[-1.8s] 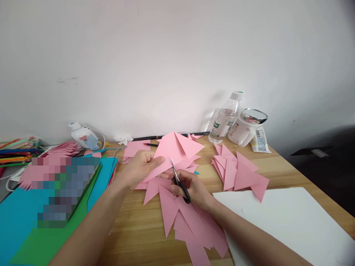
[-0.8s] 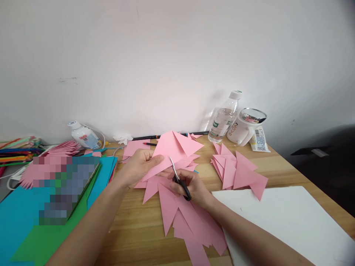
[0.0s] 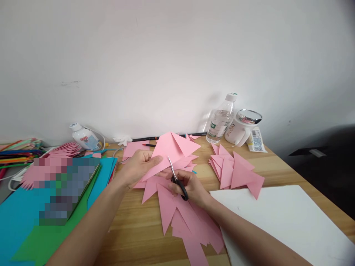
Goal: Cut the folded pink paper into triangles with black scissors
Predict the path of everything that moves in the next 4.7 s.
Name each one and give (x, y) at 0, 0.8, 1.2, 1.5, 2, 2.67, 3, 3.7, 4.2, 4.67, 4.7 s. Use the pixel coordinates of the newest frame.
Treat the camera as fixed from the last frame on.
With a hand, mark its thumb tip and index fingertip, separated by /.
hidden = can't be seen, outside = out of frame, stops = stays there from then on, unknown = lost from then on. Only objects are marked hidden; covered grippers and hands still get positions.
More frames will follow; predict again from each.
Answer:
left hand: (167, 161)/(163, 168) (167, 159)/(166, 167) (168, 159)/(169, 166) (167, 159)/(171, 166) (170, 163)/(168, 171) (170, 164)/(167, 173) (171, 165)/(168, 174) (170, 165)/(171, 173) (167, 163)/(163, 169) (169, 165)/(157, 173) (170, 165)/(157, 173)
right hand: (168, 188)/(169, 182) (168, 188)/(169, 183) (168, 188)/(174, 185) (168, 188)/(174, 184) (168, 188)/(173, 182) (168, 191)/(172, 184) (168, 190)/(175, 185) (170, 189)/(174, 183) (169, 189)/(178, 186) (169, 191)/(174, 185) (170, 191)/(173, 185)

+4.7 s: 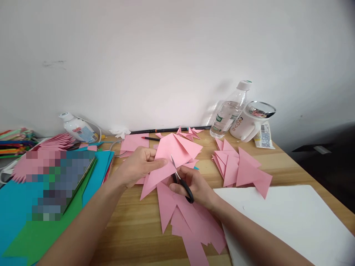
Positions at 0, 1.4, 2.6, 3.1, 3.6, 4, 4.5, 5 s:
left hand: (170, 163)/(157, 171) (170, 163)/(168, 171) (167, 157)/(162, 166) (168, 158)/(160, 169) (170, 159)/(165, 169) stops

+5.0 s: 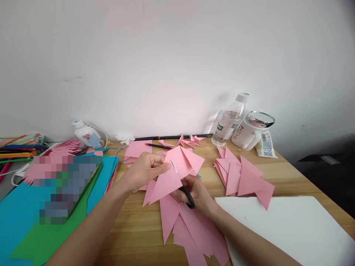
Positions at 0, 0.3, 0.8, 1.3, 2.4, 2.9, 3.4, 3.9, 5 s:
left hand: (173, 166)/(169, 175) (172, 166)/(169, 175) (171, 161)/(163, 173) (169, 160)/(161, 173) (170, 163)/(159, 174) (170, 163)/(159, 174) (170, 161)/(159, 172) (169, 161)/(155, 170) (169, 163)/(156, 170)
right hand: (170, 196)/(179, 191) (171, 196)/(178, 191) (171, 196)/(176, 189) (175, 200)/(180, 187) (175, 192)/(184, 186) (177, 191)/(187, 188) (177, 192)/(189, 188) (175, 194)/(183, 187) (176, 192)/(180, 189)

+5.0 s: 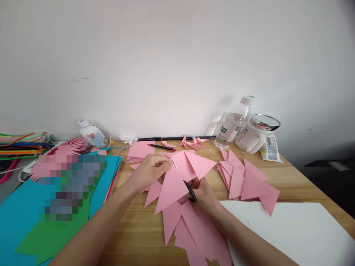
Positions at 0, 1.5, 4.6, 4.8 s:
black-handled scissors: (188, 188) (192, 174) hidden (195, 171)
folded pink paper sheet: (186, 166) (183, 162) (205, 157) (176, 156)
pink paper triangle: hidden (161, 200) (244, 193) (244, 193)
left hand: (172, 164)/(159, 171) (173, 184)/(169, 190) (193, 166)/(197, 156) (161, 159)/(163, 154)
right hand: (179, 193)/(183, 190) (187, 177)/(186, 172) unknown

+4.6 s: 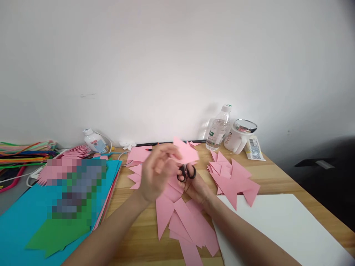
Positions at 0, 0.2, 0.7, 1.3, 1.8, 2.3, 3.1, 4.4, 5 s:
black-handled scissors: hidden (185, 169) (193, 167) (189, 171) (192, 169) (194, 168) (190, 171) (176, 183) (176, 182)
folded pink paper sheet: (185, 152) (168, 157) (172, 159) (172, 159) (173, 160) (178, 159) (174, 162) (164, 151) (162, 151)
left hand: (175, 158)/(180, 153) (155, 158)/(157, 155) (163, 163)/(162, 148) (162, 160)/(160, 157) (163, 161)/(163, 158) (164, 157)/(161, 157) (173, 167)/(174, 171) (168, 161)/(166, 162) (171, 165)/(171, 170)

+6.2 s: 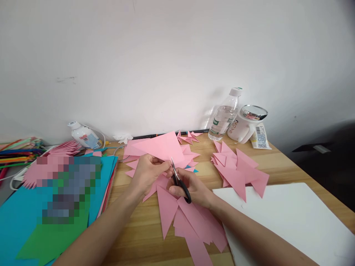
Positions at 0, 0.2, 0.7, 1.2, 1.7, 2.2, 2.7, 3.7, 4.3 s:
left hand: (173, 162)/(173, 170) (173, 162)/(174, 170) (173, 162)/(173, 169) (173, 162)/(173, 170) (173, 161)/(173, 169) (170, 157)/(171, 164) (171, 156)/(171, 163) (175, 162)/(175, 169) (174, 163)/(174, 172)

